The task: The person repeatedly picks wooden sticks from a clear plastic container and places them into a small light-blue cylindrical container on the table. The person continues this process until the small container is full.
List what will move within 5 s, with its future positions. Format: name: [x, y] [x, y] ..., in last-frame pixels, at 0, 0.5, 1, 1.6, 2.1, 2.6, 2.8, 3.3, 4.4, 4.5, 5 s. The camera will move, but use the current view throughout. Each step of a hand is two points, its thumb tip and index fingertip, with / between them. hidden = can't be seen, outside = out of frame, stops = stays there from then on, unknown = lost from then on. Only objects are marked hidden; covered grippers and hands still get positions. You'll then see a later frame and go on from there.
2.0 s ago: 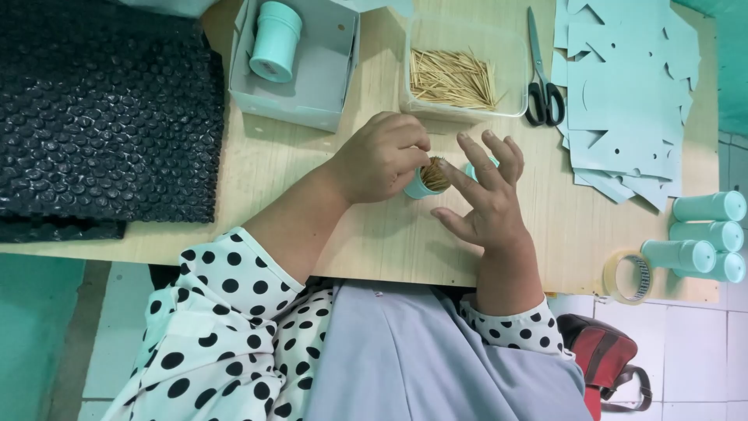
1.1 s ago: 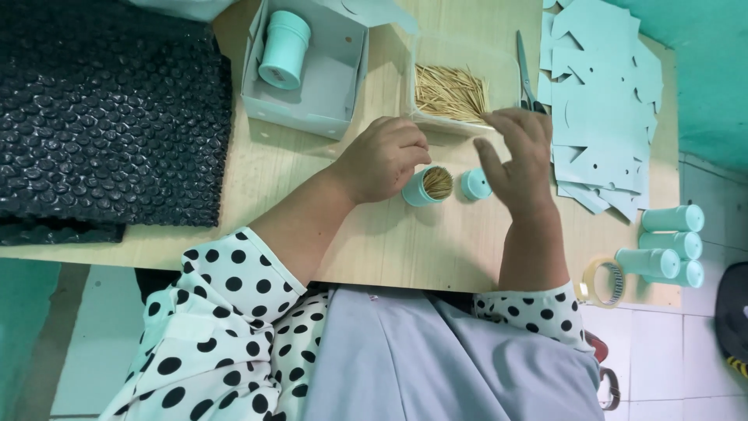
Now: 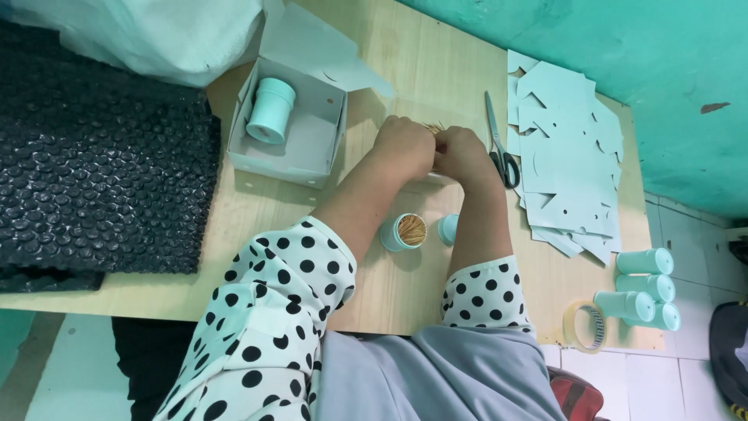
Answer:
small bunch of wooden toothpicks: hidden hidden [465, 119] [453, 103] [465, 120] [470, 163] [458, 189] [437, 222] [416, 230] [414, 231] [412, 235]
left hand: [416, 149]/[414, 164] [424, 132]/[427, 146] [455, 103]/[453, 87] [455, 103]/[461, 109] [468, 126]/[465, 132] [481, 167]/[481, 161] [457, 204]/[460, 200] [431, 225]/[438, 227] [396, 212]/[403, 227] [395, 212]/[402, 227] [408, 227]/[407, 227]
right hand: [427, 160]/[432, 156] [434, 153]/[436, 151] [463, 136]/[460, 131] [461, 127]/[472, 103] [444, 167]/[479, 82] [445, 187]/[474, 139] [434, 226]/[472, 174] [438, 219]/[445, 215] [429, 229]/[423, 231] stops

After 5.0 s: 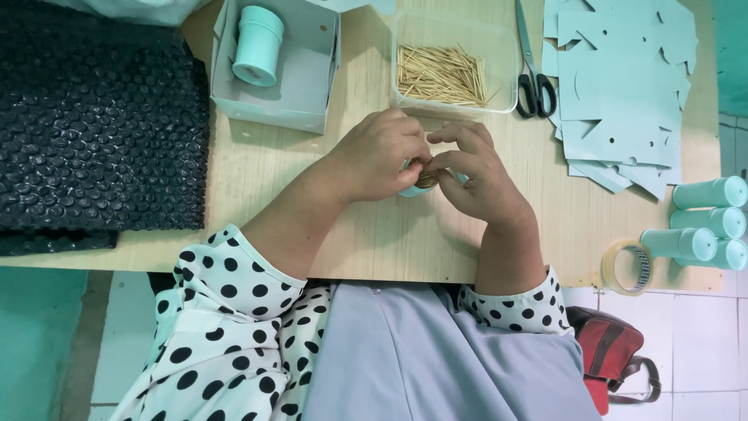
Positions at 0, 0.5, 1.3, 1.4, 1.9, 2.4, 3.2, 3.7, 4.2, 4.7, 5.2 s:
small bunch of wooden toothpicks: hidden hidden hidden hidden hidden [471, 54] [472, 26] [456, 11] [483, 50] [482, 128] [468, 147]
left hand: [420, 164]/[419, 164] [421, 167]/[418, 169] [441, 138]/[447, 135] [448, 101]/[444, 109] [454, 84]/[426, 102] [450, 36]/[439, 64] [474, 24]/[480, 35] [460, 7]/[469, 10] [488, 47]/[492, 49] [493, 130]/[495, 125] [460, 159]/[465, 157]
right hand: [438, 164]/[430, 169] [441, 165]/[424, 170] [472, 78]/[467, 77] [464, 77]/[462, 72] [456, 88]/[457, 84] [483, 69]/[484, 64] [472, 39]/[472, 31] [457, 79]/[483, 12] [454, 117]/outside [454, 162]/[487, 85] [479, 147]/[471, 126]

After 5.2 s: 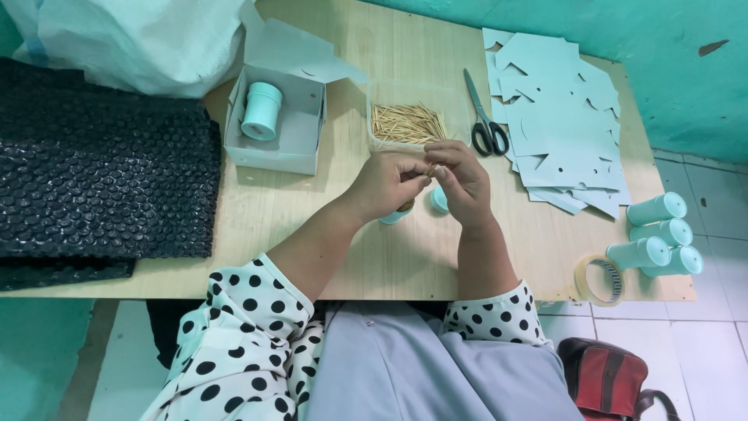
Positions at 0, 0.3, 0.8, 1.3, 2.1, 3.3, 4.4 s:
small bunch of wooden toothpicks: [431, 171] [422, 179] [403, 191] [394, 194] hidden hidden hidden
left hand: [427, 182]/[432, 181] [422, 184]/[428, 186] [390, 191]/[396, 197] [378, 180]/[396, 181] [388, 190]/[389, 190] [409, 120]/[408, 127] [406, 107]/[400, 121]
right hand: [438, 168]/[431, 153] [426, 174]/[428, 169] [404, 187]/[407, 187] [396, 193]/[400, 189] [399, 184]/[399, 187] [426, 135]/[430, 134] [448, 106]/[447, 101]

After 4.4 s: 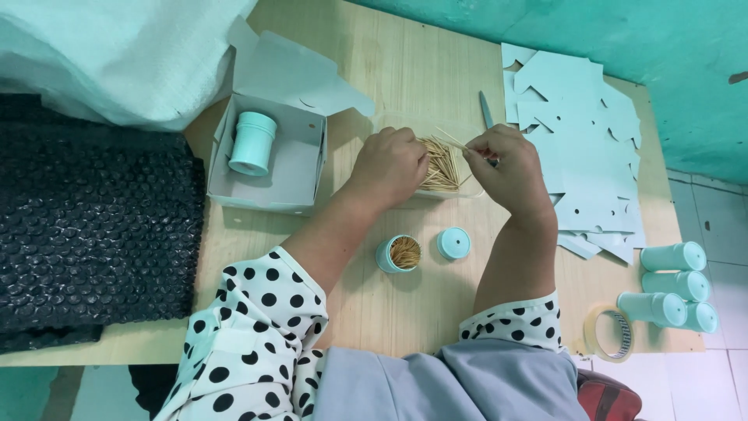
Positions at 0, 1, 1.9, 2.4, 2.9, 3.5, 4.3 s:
small bunch of wooden toothpicks: [456, 143] [438, 154] [450, 172] [438, 220] [412, 249] [409, 249] hidden
left hand: [421, 153]/[413, 165] [443, 157]/[442, 162] [446, 181]/[446, 184] [427, 234]/[434, 232] [392, 241]/[412, 240] [386, 245]/[402, 246] [377, 245]/[396, 246]
right hand: [469, 154]/[467, 148] [424, 192]/[452, 109] [465, 162]/[462, 146] [440, 218]/[445, 213] [419, 250]/[420, 251] [425, 248]/[416, 244] [390, 291]/[405, 238]

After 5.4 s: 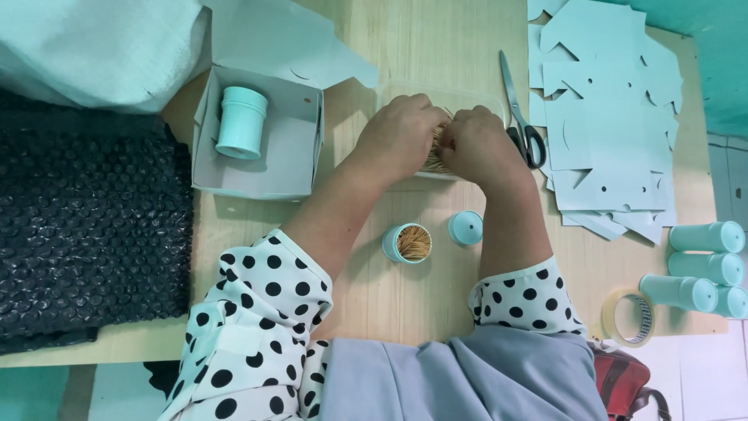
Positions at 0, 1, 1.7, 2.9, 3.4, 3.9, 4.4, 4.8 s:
small bunch of wooden toothpicks: hidden [451, 114] [437, 108] [449, 136] [446, 236] [437, 279] [429, 279] [437, 263]
left hand: [426, 121]/[431, 135] [450, 119]/[451, 110] [434, 100]/[437, 109] [454, 138]/[456, 141] [452, 237]/[451, 229] [443, 286]/[444, 275] [434, 287]/[435, 282] [434, 266]/[444, 264]
right hand: [445, 151]/[449, 148] [456, 126]/[454, 126] [441, 134]/[448, 131] [430, 191]/[463, 99] [423, 264]/[448, 204] [402, 305]/[439, 255] [409, 330]/[446, 256] [439, 261]/[440, 259]

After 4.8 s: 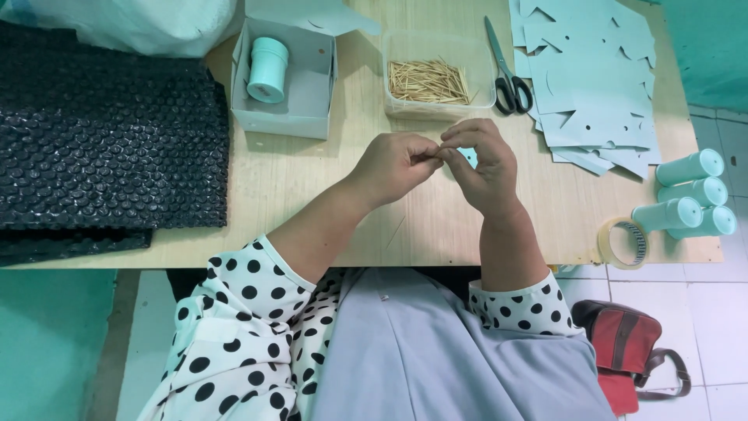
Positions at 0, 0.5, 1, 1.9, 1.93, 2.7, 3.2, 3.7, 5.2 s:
small bunch of wooden toothpicks: [439, 153] [422, 154] [413, 155] hidden hidden hidden hidden hidden hidden
single wooden toothpick: [395, 230] [395, 230] [395, 230] [395, 230] [395, 230] [395, 230] [405, 224] [416, 217] [411, 181]
left hand: [438, 160]/[446, 158] [410, 154]/[419, 160] [387, 149]/[411, 149] [389, 149]/[409, 158] [388, 149]/[409, 158] [399, 153]/[410, 158] [393, 147]/[400, 156] [408, 197]/[399, 193] [404, 168]/[400, 172]
right hand: [441, 146]/[442, 145] [427, 147]/[429, 151] [415, 157]/[419, 159] [398, 193]/[411, 144] [398, 194]/[410, 143] [412, 216]/[416, 215] [400, 222]/[405, 224] [426, 213]/[430, 215] [410, 224]/[415, 228]

